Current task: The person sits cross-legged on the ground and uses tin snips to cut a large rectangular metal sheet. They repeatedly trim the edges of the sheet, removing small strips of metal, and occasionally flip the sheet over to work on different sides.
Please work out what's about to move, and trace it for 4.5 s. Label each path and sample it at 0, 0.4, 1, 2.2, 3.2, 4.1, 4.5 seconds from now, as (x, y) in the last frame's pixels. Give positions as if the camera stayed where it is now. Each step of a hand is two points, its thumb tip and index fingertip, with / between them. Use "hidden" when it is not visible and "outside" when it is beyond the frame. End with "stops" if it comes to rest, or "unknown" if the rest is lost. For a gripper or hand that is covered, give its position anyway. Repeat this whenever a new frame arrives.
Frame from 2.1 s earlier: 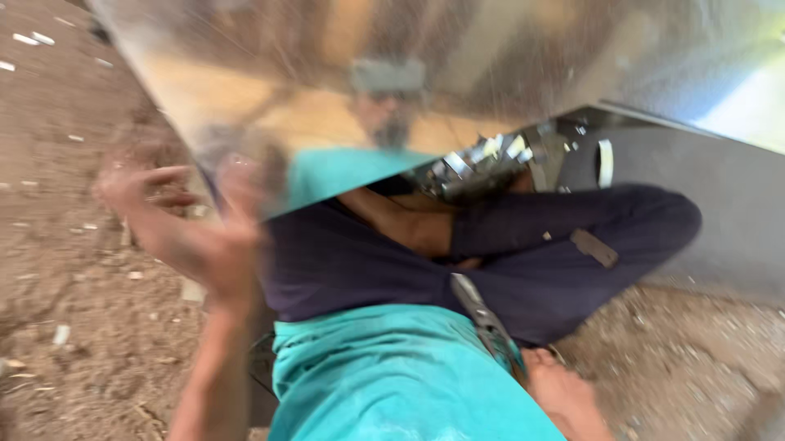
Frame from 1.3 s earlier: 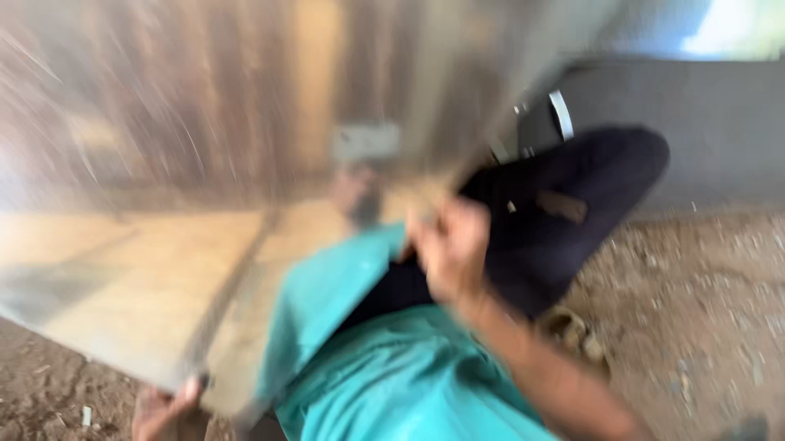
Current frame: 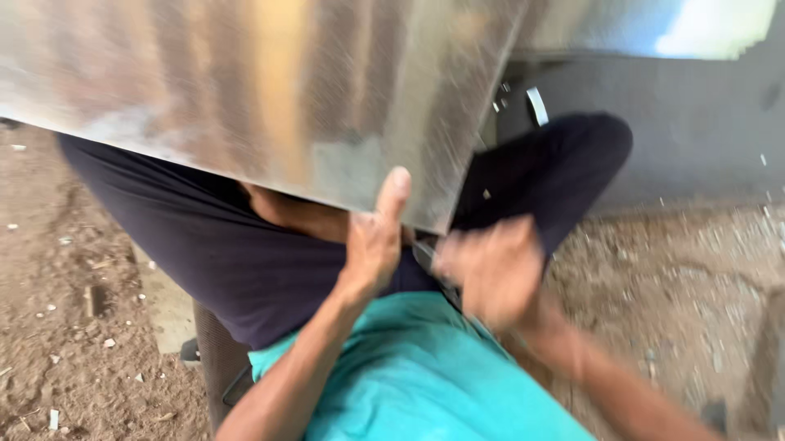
shiny metal sheet: (270, 92) (277, 104) (270, 89) (464, 38) (377, 78) (219, 99) (283, 87)
tin snips with teal handles: (439, 272) (439, 272) (439, 272) (592, 254) (477, 278) (318, 236) (358, 220)
small dark notched metal gauge: hidden (490, 110) hidden (492, 217) stops
left hand: (399, 171)/(393, 166) (398, 177)/(410, 188) (403, 183)/(411, 206) (580, 163)/(562, 165) (297, 136)/(286, 131) (220, 228)/(231, 227) (290, 215)/(297, 215)
right hand: (495, 191)/(488, 167) (496, 106)/(503, 96) (490, 237)/(482, 223) (572, 316)/(539, 286) (491, 319)/(477, 313) (378, 275)/(368, 269) (408, 261)/(408, 256)

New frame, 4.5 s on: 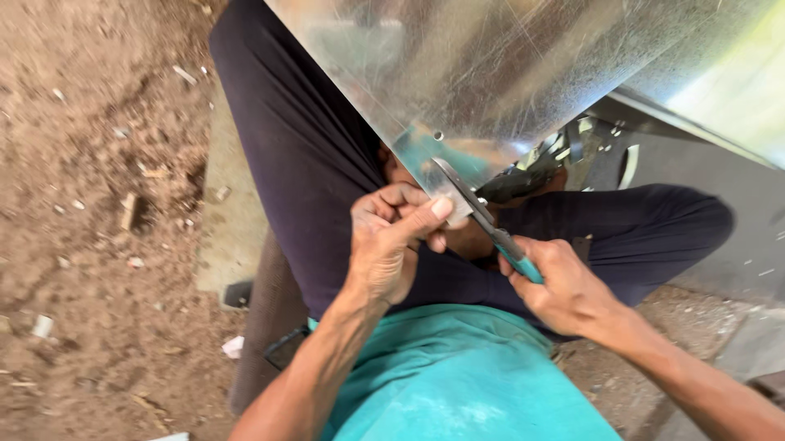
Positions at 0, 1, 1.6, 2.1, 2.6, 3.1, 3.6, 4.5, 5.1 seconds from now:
shiny metal sheet: (491, 74) (474, 68) (411, 89) (389, 116) (484, 60) (566, 89) (549, 82) (474, 100) (384, 13)
tin snips with teal handles: (486, 223) (539, 249) (474, 187) (485, 156) (517, 234) (528, 251) (530, 228) (495, 203) (485, 297)
small shiny metal strip: (444, 196) (422, 207) hidden hidden hidden hidden hidden hidden hidden
left hand: (439, 204)/(437, 204) (425, 198)/(419, 180) (362, 210)/(365, 191) (332, 224)/(333, 234) (515, 165)/(498, 137) (606, 186)/(597, 180) (586, 186)/(579, 176) (444, 183)/(440, 156) (433, 185)/(400, 138)
right hand: (511, 274)/(507, 268) (559, 309)/(537, 281) (528, 246)/(497, 226) (545, 193)/(535, 187) (517, 317)/(490, 284) (526, 304)/(515, 258) (526, 278)/(514, 251) (526, 251)/(513, 243) (514, 342)/(524, 316)

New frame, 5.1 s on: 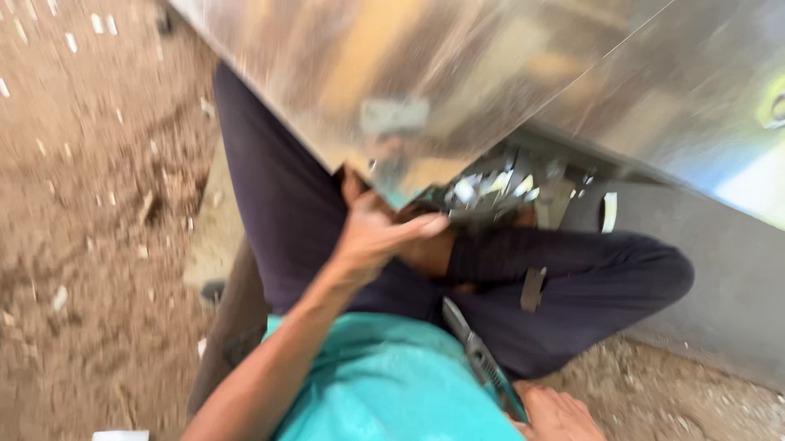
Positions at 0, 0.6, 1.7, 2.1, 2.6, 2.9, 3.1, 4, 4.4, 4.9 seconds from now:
shiny metal sheet: (405, 74) (562, 93) outside hidden hidden hidden hidden hidden hidden hidden
shiny metal sheet: (687, 110) (687, 110) outside (617, 60) (610, 104) (596, 117) (598, 116) (580, 133) (556, 126) (551, 127)
tin snips with teal handles: (481, 358) (442, 355) stops
small dark notched metal gauge: (532, 288) (532, 288) (532, 288) (532, 288) (561, 304) (599, 341) (609, 329) (712, 335) (633, 290) hidden
left hand: (424, 205)/(407, 168) (400, 228)/(413, 237) (591, 7)/outside (530, 57)/outside (570, 213)/(658, 232) (586, 231)/(680, 231) (598, 212)/(677, 235) (610, 227)/(687, 235) (599, 226)/(678, 231) (606, 228)/(679, 231)
right hand: (499, 404)/(516, 383) (564, 343)/(550, 312) (749, 198)/outside (621, 232)/(661, 209) (567, 296)/(583, 297) (614, 333)/(623, 331) (637, 341)/(651, 330) (727, 317)/(715, 319) (663, 294)/(670, 288) (622, 267)/(628, 270)

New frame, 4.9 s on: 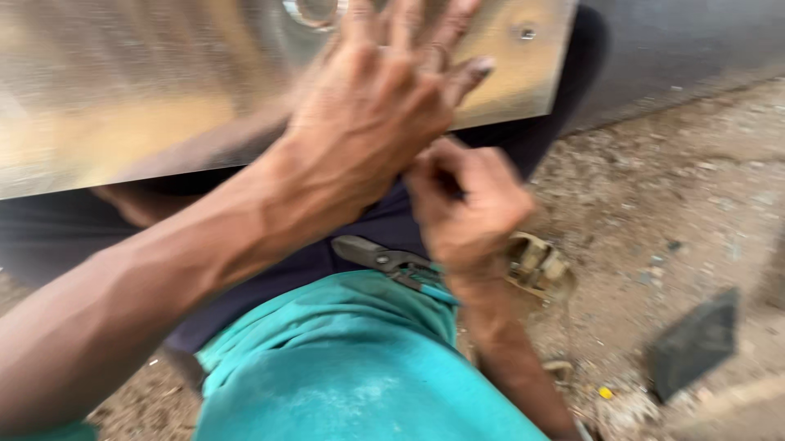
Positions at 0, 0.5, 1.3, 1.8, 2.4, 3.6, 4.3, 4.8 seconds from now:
shiny metal sheet: (221, 80) (208, 101) (219, 199) (114, 222) (146, 202) (223, 136) (203, 124) (212, 55)
tin snips with teal handles: (402, 267) (402, 267) (481, 310) (331, 245) (382, 220) (407, 203) (416, 189) (460, 200)
left hand: (411, 111)/(485, 54) (412, 125)/(485, 69) (165, 258)/(163, 216) (161, 307)/(194, 275) (159, 268)/(175, 231) (357, 167)/(361, 150) (359, 192)/(371, 183) (419, 104)/(424, 85)
right hand: (445, 156)/(457, 151) (534, 147)/(544, 140) (478, 321)/(469, 311) (403, 306)/(369, 269) (426, 278)/(418, 258) (386, 275)/(373, 255) (383, 255)/(379, 246) (416, 275)/(396, 220)

